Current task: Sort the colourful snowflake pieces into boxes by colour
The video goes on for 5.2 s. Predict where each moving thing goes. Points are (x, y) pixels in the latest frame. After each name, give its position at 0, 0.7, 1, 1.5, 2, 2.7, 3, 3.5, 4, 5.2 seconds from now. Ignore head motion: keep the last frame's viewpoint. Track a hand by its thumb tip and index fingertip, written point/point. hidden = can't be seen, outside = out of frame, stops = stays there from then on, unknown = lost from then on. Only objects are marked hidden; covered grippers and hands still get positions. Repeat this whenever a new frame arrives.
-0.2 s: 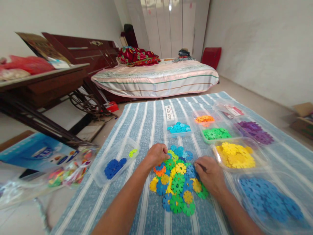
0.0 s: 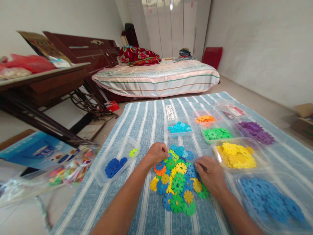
small blue snowflake piece: (160, 166) (160, 166) (160, 165) (160, 169) (161, 171) (184, 167) hidden hidden hidden hidden
left hand: (169, 156)/(167, 156) (162, 159)/(162, 158) (159, 168)/(160, 164) (161, 168)/(161, 166) (161, 176)/(160, 170) (186, 164)/(180, 163) (248, 182)/(243, 174) (155, 170)/(157, 168) (156, 169)/(153, 166) (157, 167)/(158, 167)

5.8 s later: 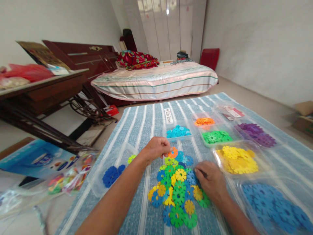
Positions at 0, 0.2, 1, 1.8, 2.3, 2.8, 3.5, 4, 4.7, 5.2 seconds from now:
orange snowflake piece: (172, 153) (195, 120) hidden hidden hidden hidden hidden hidden hidden hidden
lime snowflake piece: (169, 161) (169, 161) (169, 160) (184, 138) (188, 127) (192, 117) (126, 158) (129, 158) stops
green snowflake piece: (170, 171) (170, 171) (170, 171) (170, 171) (170, 171) (170, 171) (170, 171) (170, 171) (168, 167) (199, 137)
left hand: (174, 150)/(169, 152) (192, 120)/(191, 121) (168, 163)/(168, 161) (183, 137)/(182, 137) unknown

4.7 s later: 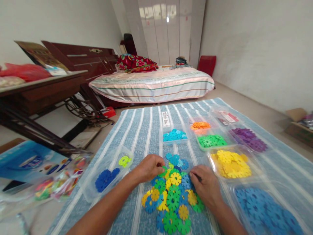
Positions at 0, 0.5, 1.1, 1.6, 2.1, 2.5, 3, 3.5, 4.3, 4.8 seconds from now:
green snowflake piece: (163, 172) (195, 141) hidden hidden hidden hidden hidden hidden hidden hidden
small yellow snowflake piece: (167, 174) (167, 174) (167, 174) (167, 173) (196, 162) hidden hidden hidden hidden hidden
large yellow snowflake piece: (176, 179) (176, 179) (176, 179) (176, 179) (176, 179) (176, 179) (176, 179) (181, 170) (172, 165) (185, 165)
left hand: (163, 171)/(163, 173) (193, 140)/(196, 140) (162, 171)/(162, 174) (166, 176)/(163, 173) (198, 163)/(194, 161) (184, 166)/(183, 167) (175, 184)/(172, 178) (182, 169)/(179, 170) (172, 163)/(170, 165) (186, 161)/(185, 163)

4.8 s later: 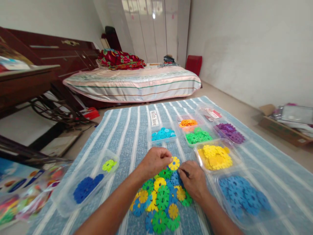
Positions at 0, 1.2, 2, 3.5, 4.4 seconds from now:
lime snowflake piece: hidden hidden (160, 174) (110, 167) hidden
left hand: (174, 160)/(173, 162) (165, 178)/(163, 175) (177, 153)/(175, 154) (115, 163)/(112, 166) (154, 171)/(152, 176)

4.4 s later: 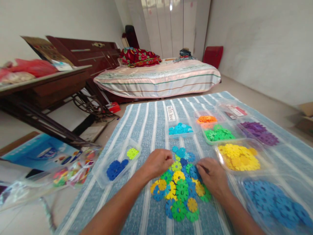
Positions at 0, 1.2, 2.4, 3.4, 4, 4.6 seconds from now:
dark blue snowflake piece: (183, 163) (124, 164) hidden hidden hidden hidden
lime snowflake piece: (179, 157) (179, 157) (179, 156) (145, 146) (132, 153) (132, 152)
left hand: (171, 161)/(169, 165) (121, 163)/(119, 166) (179, 159)/(178, 155) (145, 145)/(144, 145) (133, 144)/(133, 145) (175, 151)/(174, 148)

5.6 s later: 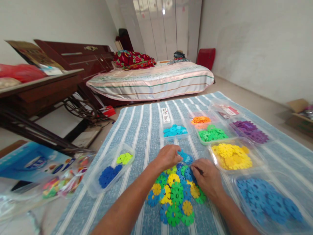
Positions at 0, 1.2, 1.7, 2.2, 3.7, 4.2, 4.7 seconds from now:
lime snowflake piece: (172, 170) (172, 170) (172, 170) (172, 170) hidden (172, 168) (165, 162)
left hand: (181, 159)/(181, 155) (184, 156)/(184, 154) (182, 156)/(180, 154) (180, 153)/(179, 153) (207, 153)/(207, 154) (169, 171)/(169, 168) (166, 160)/(163, 159)

